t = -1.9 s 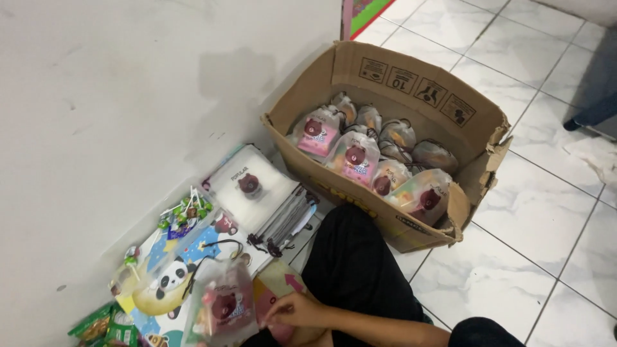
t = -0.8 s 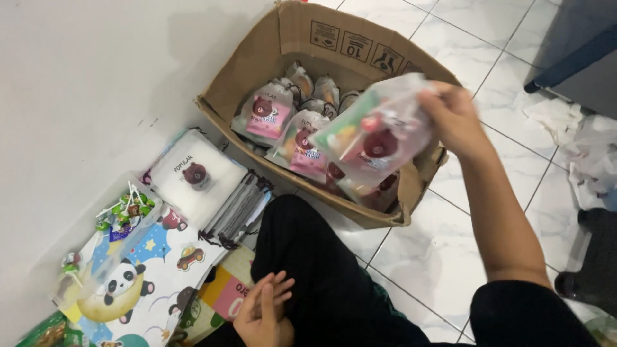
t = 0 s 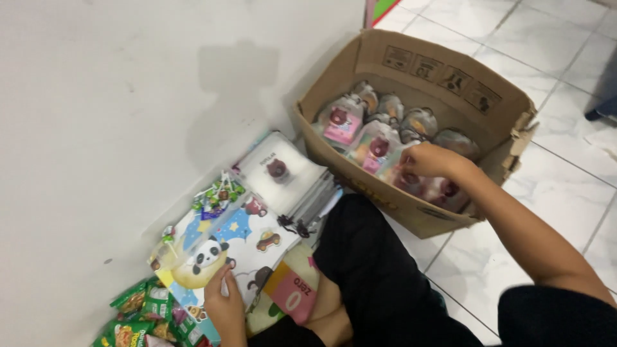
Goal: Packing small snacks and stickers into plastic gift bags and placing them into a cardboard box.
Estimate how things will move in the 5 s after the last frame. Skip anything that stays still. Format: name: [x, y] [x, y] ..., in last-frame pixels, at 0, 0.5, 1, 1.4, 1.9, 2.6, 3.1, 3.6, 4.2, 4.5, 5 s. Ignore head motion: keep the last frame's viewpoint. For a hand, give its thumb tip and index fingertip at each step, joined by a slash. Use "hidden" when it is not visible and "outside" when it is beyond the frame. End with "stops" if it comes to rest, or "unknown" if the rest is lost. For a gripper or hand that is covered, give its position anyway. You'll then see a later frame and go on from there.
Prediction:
frosted bear-print drawstring bag: [278, 171] [278, 171] [274, 187] [292, 240] [248, 258] [244, 248] stops
left hand: [229, 276]/[229, 267] [227, 278]/[218, 266] [222, 277]/[216, 267] [214, 281]/[210, 272] [214, 285]/[210, 278] [231, 276]/[218, 265] [228, 274]/[215, 266] [228, 275]/[217, 266] [224, 277]/[214, 268] [165, 319]/[158, 316] outside
right hand: [407, 169]/[406, 168] [297, 193]/[281, 179] [288, 192]/[290, 192] [260, 233]/[257, 226] [236, 252]/[226, 246] [235, 256]/[224, 241] [239, 260]/[228, 245] [229, 257]/[223, 236] [231, 256]/[224, 233] [233, 260]/[224, 244] [241, 297]/[231, 296]

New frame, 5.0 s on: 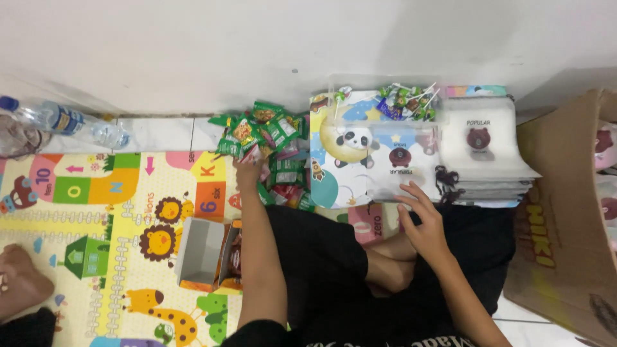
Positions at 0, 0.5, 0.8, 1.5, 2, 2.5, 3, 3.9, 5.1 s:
pink Sponge snack packet: [253, 157] [277, 160] [367, 193] [398, 204] [408, 231] [409, 237] [406, 216] [455, 221] [459, 228]
left hand: [262, 159]/[238, 159] [282, 162]/[259, 151] [364, 198]/[347, 176] [358, 190]/[375, 194] [382, 202]/[400, 210] [392, 201]/[394, 225] [378, 202]/[386, 210] [426, 221]/[426, 212] [433, 231]/[430, 214]
right hand: [399, 205]/[393, 196] [367, 215]/[370, 190] [364, 211]/[380, 178] [377, 226]/[394, 209] [438, 213]/[425, 234] [418, 220]/[426, 211] [425, 231]/[418, 224] [487, 244]/[488, 235] [459, 255]/[503, 211]

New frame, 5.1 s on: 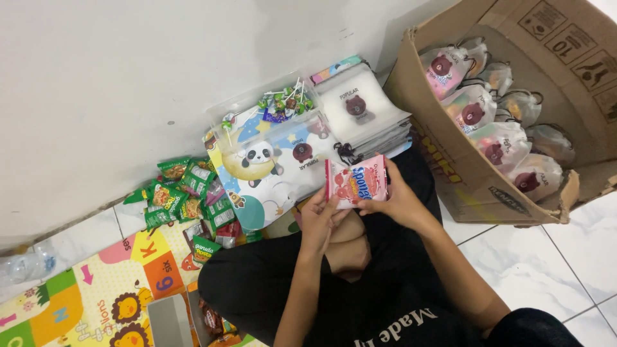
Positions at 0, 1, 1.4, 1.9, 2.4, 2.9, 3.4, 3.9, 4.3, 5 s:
frosted bear-print drawstring bag: [304, 154] [307, 155] [307, 160] [330, 175] [319, 192] [328, 187] [328, 177] [310, 169] [313, 171] [315, 166]
pink Sponge snack packet: [356, 182] [351, 203] [349, 193] [331, 180] [312, 193] [321, 175] [323, 162] [310, 157] [312, 156] [313, 152]
left hand: [336, 196]/[332, 183] [316, 184]/[318, 184] [323, 187]/[325, 184] [362, 212]/[357, 213] [302, 198]/[296, 193] [302, 203]/[304, 200] [320, 206]/[315, 199] [296, 193]/[279, 186] [327, 160]/[315, 145] [335, 163]/[322, 141]
right hand: [360, 205]/[379, 152] [365, 205]/[366, 204] [365, 191]/[362, 193] [350, 195]/[348, 195] [347, 203]/[344, 198] [346, 208]/[343, 199] [344, 205]/[342, 192] [329, 193]/[327, 177] [331, 201]/[328, 184] [334, 187]/[350, 191]

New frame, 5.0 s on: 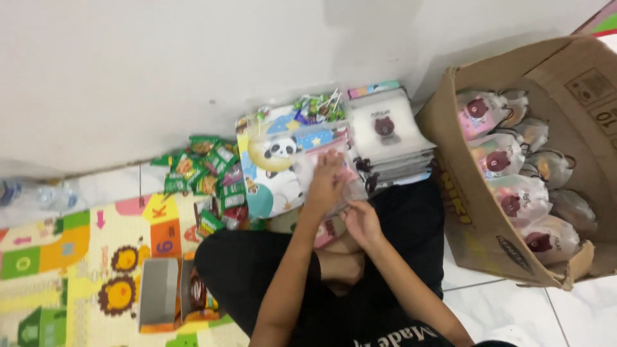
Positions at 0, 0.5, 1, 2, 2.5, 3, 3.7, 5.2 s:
frosted bear-print drawstring bag: [330, 175] [330, 171] [319, 167] [325, 158] stops
pink Sponge snack packet: [331, 162] [329, 158] [318, 156] [330, 148] stops
brown chocolate snack packet: [203, 209] [203, 209] [203, 209] [203, 209] [206, 198] [186, 191] [325, 213] [352, 225]
left hand: [350, 177]/[342, 154] [320, 177]/[311, 158] [332, 224]/[327, 194] [227, 188]/[223, 180] [216, 200]/[209, 202] [201, 184]/[169, 183] [323, 212]/[323, 232] [325, 198]/[325, 190]
right hand: [345, 198]/[359, 205] [338, 195]/[350, 197] [321, 197]/[333, 207] [354, 198]/[342, 200] [345, 206]/[339, 206] [332, 218]/[325, 209] [341, 224]/[346, 211] [367, 220]/[364, 213]

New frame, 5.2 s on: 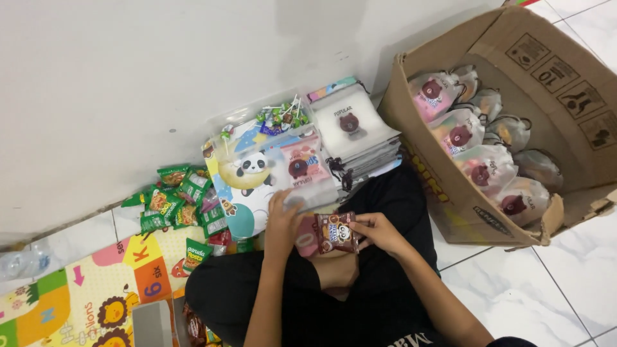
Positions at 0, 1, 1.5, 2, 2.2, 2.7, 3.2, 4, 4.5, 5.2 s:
frosted bear-print drawstring bag: [301, 172] [303, 167] [309, 188] [307, 187] [303, 188] [303, 190] [303, 186] [300, 179] [296, 170] [298, 175]
pink Sponge snack packet: [304, 160] [306, 157] [305, 180] [303, 180] [299, 181] [299, 182] [300, 177] hidden hidden [294, 166]
brown chocolate snack packet: [336, 232] [332, 219] [312, 194] [303, 189] [297, 190] [295, 189] [292, 182] hidden hidden [280, 170]
left hand: [305, 211]/[303, 204] [307, 195]/[307, 198] [330, 218]/[326, 218] [324, 222]/[327, 193] [324, 218]/[323, 190] [320, 223]/[320, 195] [305, 230]/[312, 198] [299, 221]/[295, 191] [299, 213]/[291, 188] [300, 206]/[291, 187]
right hand: [349, 226]/[346, 219] [347, 214]/[348, 210] [335, 210]/[330, 207] [335, 202]/[326, 202] [333, 205]/[325, 203] [327, 210]/[323, 204] [317, 214]/[317, 202] [280, 184]/[274, 164] [275, 165]/[275, 159] [280, 128]/[280, 123]

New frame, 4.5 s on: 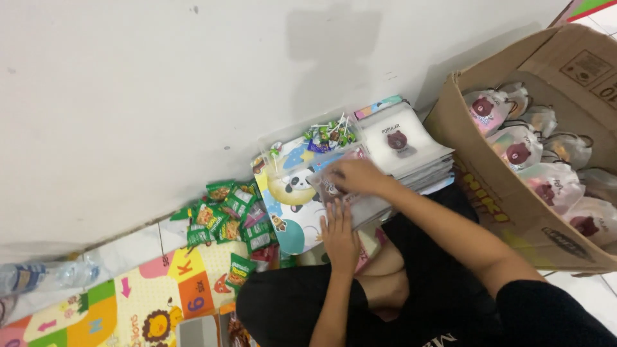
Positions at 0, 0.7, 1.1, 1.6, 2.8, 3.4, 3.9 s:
frosted bear-print drawstring bag: [347, 185] [349, 191] [349, 190] [353, 189] [366, 194] [362, 194] [355, 191]
pink Sponge snack packet: hidden [345, 181] [344, 180] [351, 178] [361, 185] [357, 185] [350, 183]
brown chocolate snack packet: hidden [337, 185] [336, 184] [341, 185] [353, 191] [350, 191] [345, 186]
wrapped lollipop: hidden [331, 133] [343, 129] [395, 224] hidden hidden hidden
left hand: [353, 229]/[347, 203] [355, 222]/[347, 203] [355, 222]/[348, 202] [364, 225]/[355, 205] [388, 225]/[395, 209] [378, 232]/[386, 208] [360, 242]/[341, 221]
right hand: [331, 180]/[328, 174] [330, 144]/[329, 139] [339, 140]/[341, 144] [408, 226]/[399, 214] [385, 213]/[385, 212] [381, 220]/[377, 207] [386, 233]/[383, 233]

